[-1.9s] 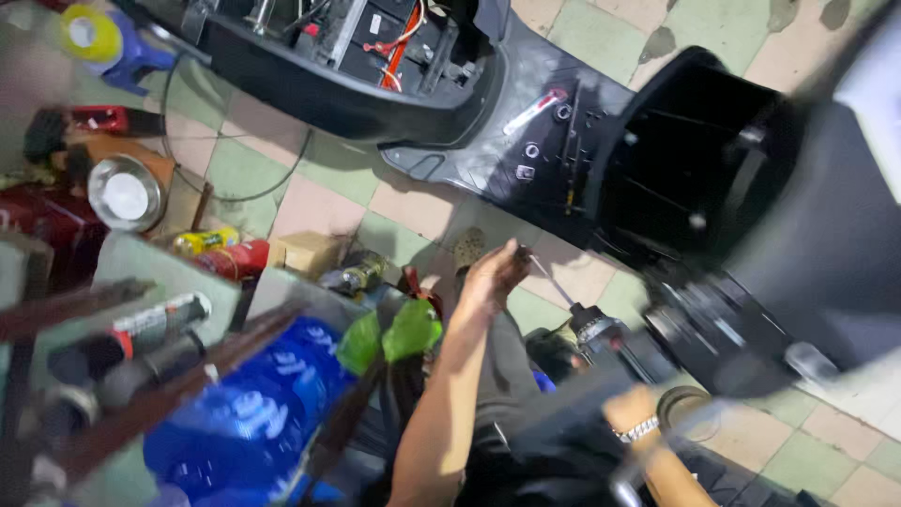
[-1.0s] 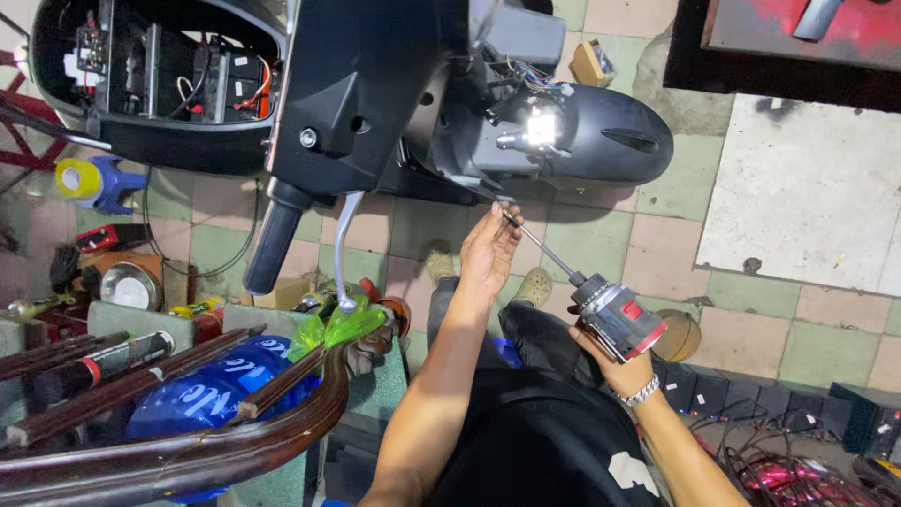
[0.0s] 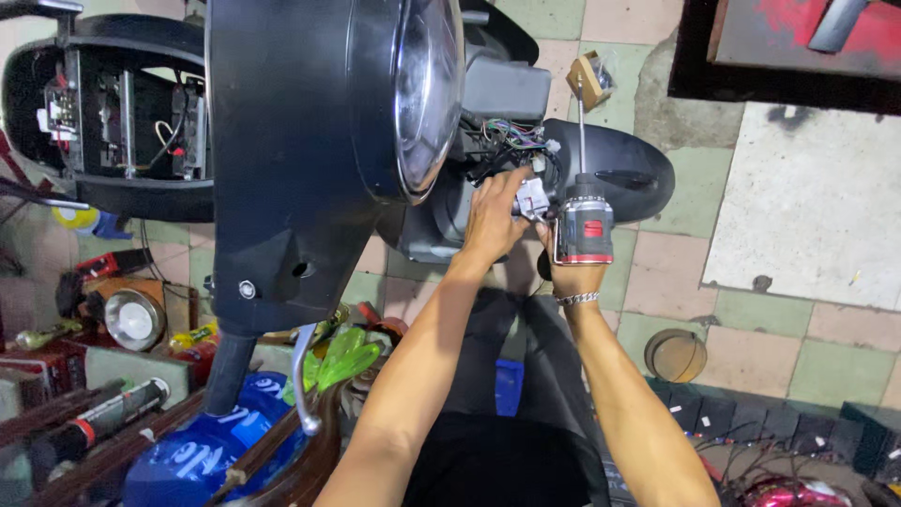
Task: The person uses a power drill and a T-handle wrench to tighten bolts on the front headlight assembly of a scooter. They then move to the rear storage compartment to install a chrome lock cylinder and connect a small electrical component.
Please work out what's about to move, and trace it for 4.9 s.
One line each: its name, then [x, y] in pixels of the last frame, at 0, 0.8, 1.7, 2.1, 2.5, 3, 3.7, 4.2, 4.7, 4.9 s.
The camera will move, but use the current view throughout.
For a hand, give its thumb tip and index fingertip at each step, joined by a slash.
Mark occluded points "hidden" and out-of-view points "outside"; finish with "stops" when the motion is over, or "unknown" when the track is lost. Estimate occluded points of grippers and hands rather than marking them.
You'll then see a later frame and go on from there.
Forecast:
cordless power drill: [584, 225] [647, 195] [675, 216] [676, 326] [654, 324] [639, 326] [633, 328] [625, 331] [617, 328] [613, 333]
chrome ignition lock cylinder with cable: [531, 199] [557, 175] [579, 174] [567, 173] [566, 179] [565, 176] [565, 177] [558, 183] stops
left hand: [527, 222]/[528, 171] [574, 196]/[548, 155] [587, 180]/[577, 153] [574, 169]/[572, 150] [573, 171]/[570, 156] [572, 169]/[570, 154] [580, 173]/[575, 159] [573, 182]/[562, 165] stops
right hand: [539, 224]/[554, 226] [591, 196]/[602, 189] [622, 222]/[629, 218] [639, 334]/[636, 324] [625, 335]/[619, 323] [621, 328]/[638, 311] [645, 323]/[657, 294] [643, 329]/[652, 299] [630, 337]/[639, 299] [628, 343]/[636, 307]

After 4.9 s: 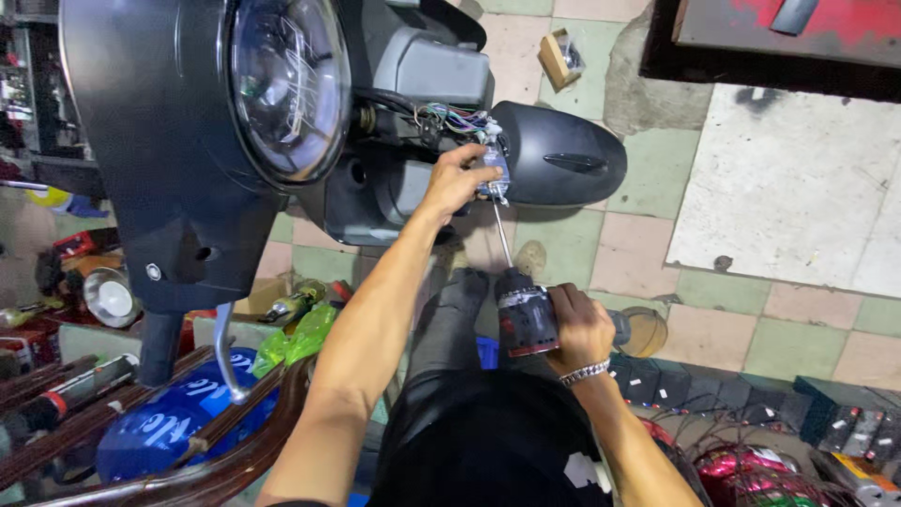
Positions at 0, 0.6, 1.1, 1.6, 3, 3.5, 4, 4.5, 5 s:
cordless power drill: [527, 317] [525, 315] [527, 313] [535, 326] [321, 286] [306, 191] [318, 166] [312, 172] [312, 172]
chrome ignition lock cylinder with cable: [493, 173] [484, 171] [487, 168] [459, 163] hidden hidden hidden hidden hidden
left hand: [497, 172]/[492, 151] [486, 167]/[482, 148] [486, 167]/[485, 146] [444, 163]/[432, 146] [300, 287]/[302, 283] [299, 194]/[281, 177] [311, 175]/[293, 154] [340, 179]/[341, 166] [368, 181]/[355, 169]
right hand: [541, 326]/[547, 293] [523, 321]/[535, 298] [556, 305]/[550, 279] [541, 331]/[552, 301] [345, 303]/[340, 274] [307, 250]/[317, 225] [343, 255]/[353, 239] [341, 240]/[350, 228] [351, 241]/[361, 230]

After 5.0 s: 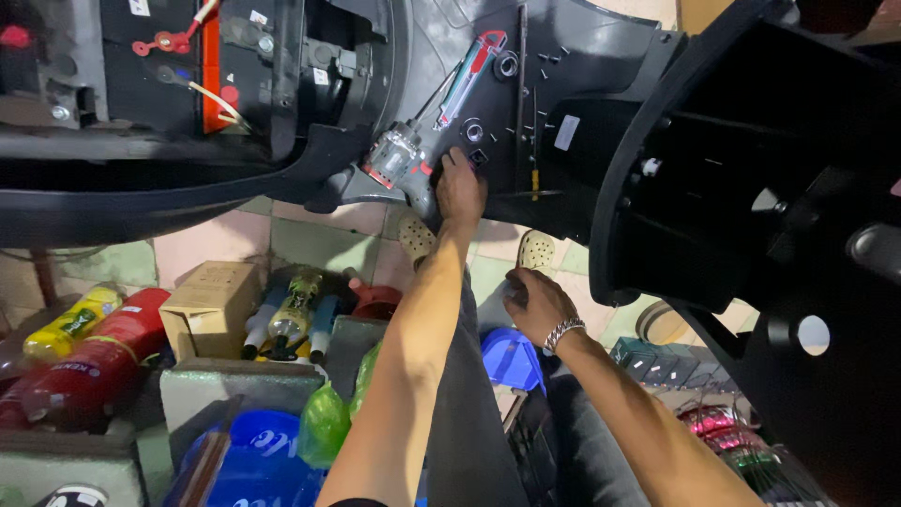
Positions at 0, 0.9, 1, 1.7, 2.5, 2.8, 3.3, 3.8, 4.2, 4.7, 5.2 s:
T-handle socket wrench: [520, 96] [520, 96] [520, 96] [520, 96] [520, 96] [520, 106] [504, 242] [718, 491] [722, 379] [767, 403] [845, 324]
chrome ignition lock cylinder with cable: hidden hidden hidden hidden hidden hidden hidden hidden [620, 226] [693, 350] [780, 333]
left hand: [476, 175]/[456, 152] [533, 179]/[516, 168] [534, 174]/[519, 173] [500, 177]/[498, 178] [508, 170]/[502, 167] [526, 167]/[509, 172] [527, 292]/[512, 290] outside [620, 250]/[588, 233] [680, 281]/[663, 294] [741, 225]/[749, 248]
right hand: [508, 302]/[513, 279] [527, 310]/[529, 292] [535, 318]/[536, 299] [524, 326]/[531, 308] [513, 272]/[515, 257] [518, 277]/[519, 266] [567, 350]/[550, 336] [681, 471]/[664, 487] [680, 375]/[666, 387] [724, 394]/[695, 390] [818, 338]/[780, 328]

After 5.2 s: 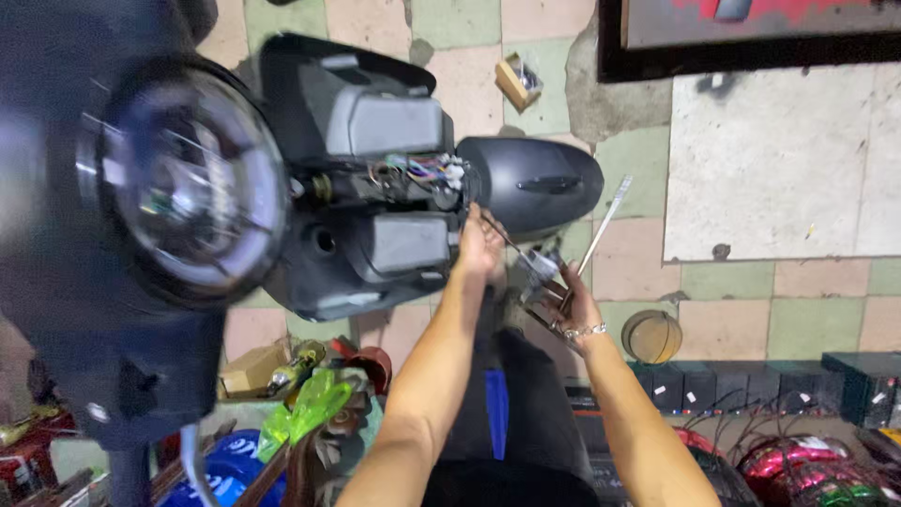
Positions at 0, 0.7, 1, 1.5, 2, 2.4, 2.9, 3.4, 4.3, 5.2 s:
T-handle socket wrench: [591, 251] [595, 187] [533, 186] [508, 192] [503, 181] [491, 178] [498, 171] [490, 173] [496, 201] [433, 177]
chrome ignition lock cylinder with cable: [542, 273] [559, 219] [509, 231] [477, 233] [476, 222] [472, 215] [465, 213] [464, 195] [511, 255] [393, 216]
left hand: [475, 203]/[486, 217] [478, 208]/[490, 222] [506, 243]/[498, 250] [483, 251]/[478, 255] [480, 257]/[447, 248] [483, 235]/[454, 240] [473, 267]/[460, 255] [463, 238]/[463, 237] [430, 199]/[421, 205] [399, 241]/[396, 262]
right hand: [577, 269]/[556, 272] [546, 227]/[560, 223] [506, 235]/[514, 228] [495, 232]/[491, 238] [486, 245]/[483, 229] [485, 242]/[477, 219] [495, 224]/[479, 205] [478, 217]/[478, 216] [514, 231]/[506, 237] [415, 230]/[426, 226]

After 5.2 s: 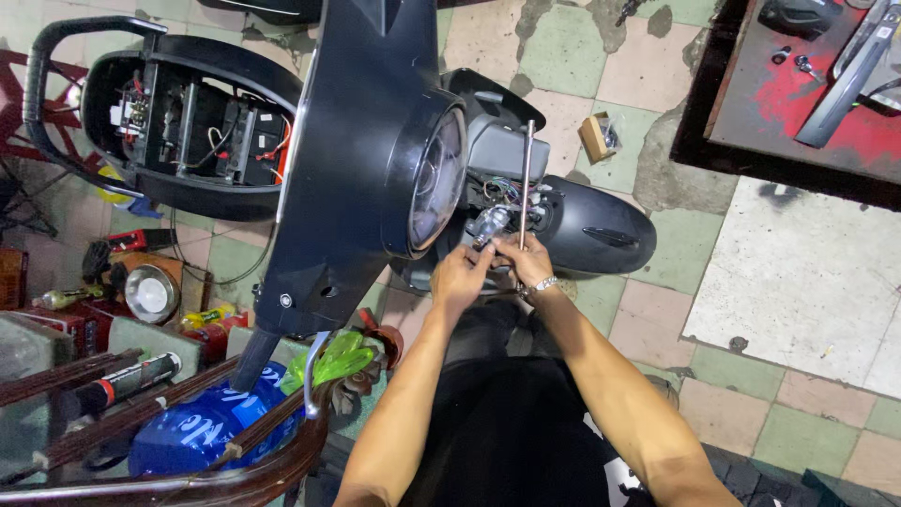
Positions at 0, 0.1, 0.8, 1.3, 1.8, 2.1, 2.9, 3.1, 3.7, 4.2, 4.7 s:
T-handle socket wrench: [525, 204] [522, 198] [544, 224] [537, 229] [508, 214] [538, 209] [492, 215] [487, 202] [505, 197] stops
chrome ignition lock cylinder with cable: [489, 225] [491, 222] [492, 235] [484, 233] [487, 245] [504, 245] [468, 238] [462, 249] [468, 240] stops
left hand: [491, 247]/[477, 262] [492, 240]/[477, 259] [477, 251]/[473, 253] [462, 236]/[463, 253] [467, 252]/[471, 261] [481, 249]/[483, 259] [444, 247]/[449, 258] [438, 246]/[453, 260] [459, 241]/[464, 239] [454, 241]/[458, 234] [454, 243]/[447, 234]
right hand: [497, 241]/[506, 241] [496, 242]/[505, 240] [521, 225]/[500, 239] [512, 242]/[511, 260] [519, 221]/[514, 251] [531, 236]/[530, 249] [475, 231]/[474, 225] [468, 239]/[470, 236] [475, 229]/[487, 239] [471, 234]/[484, 236] [464, 237]/[474, 232]

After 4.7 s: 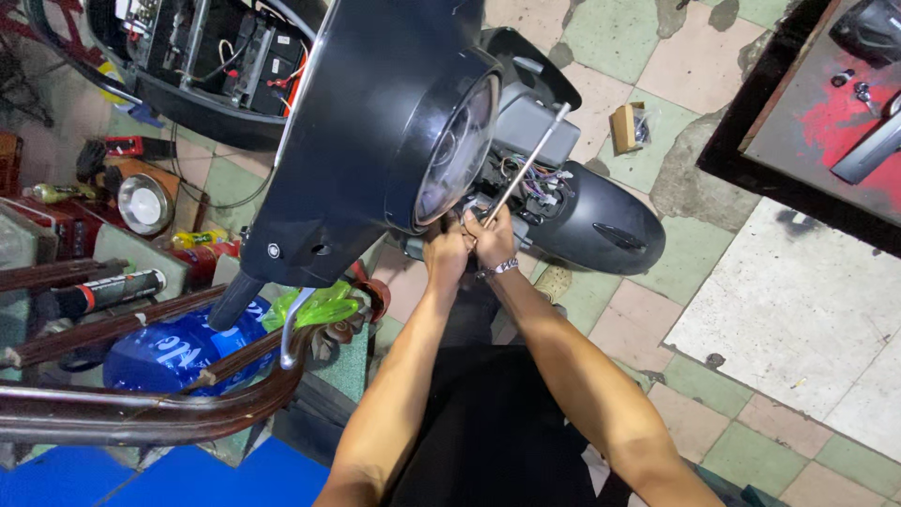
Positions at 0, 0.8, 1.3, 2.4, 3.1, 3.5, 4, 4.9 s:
T-handle socket wrench: [518, 177] [515, 179] [518, 156] [496, 365] [478, 334] [462, 303] [447, 294] [443, 269]
left hand: [459, 217]/[454, 207] [458, 204]/[448, 197] [450, 195]/[448, 195] [451, 260]/[459, 255] [452, 231]/[457, 232] [448, 205]/[450, 196] [444, 204]/[444, 185] [449, 291]/[444, 293]
right hand: [471, 214]/[482, 210] [476, 202]/[489, 219] [470, 195]/[487, 213] [513, 444]/[513, 409] [485, 411]/[489, 377] [456, 355]/[468, 330] [438, 339]/[452, 315] [426, 317]/[437, 326]

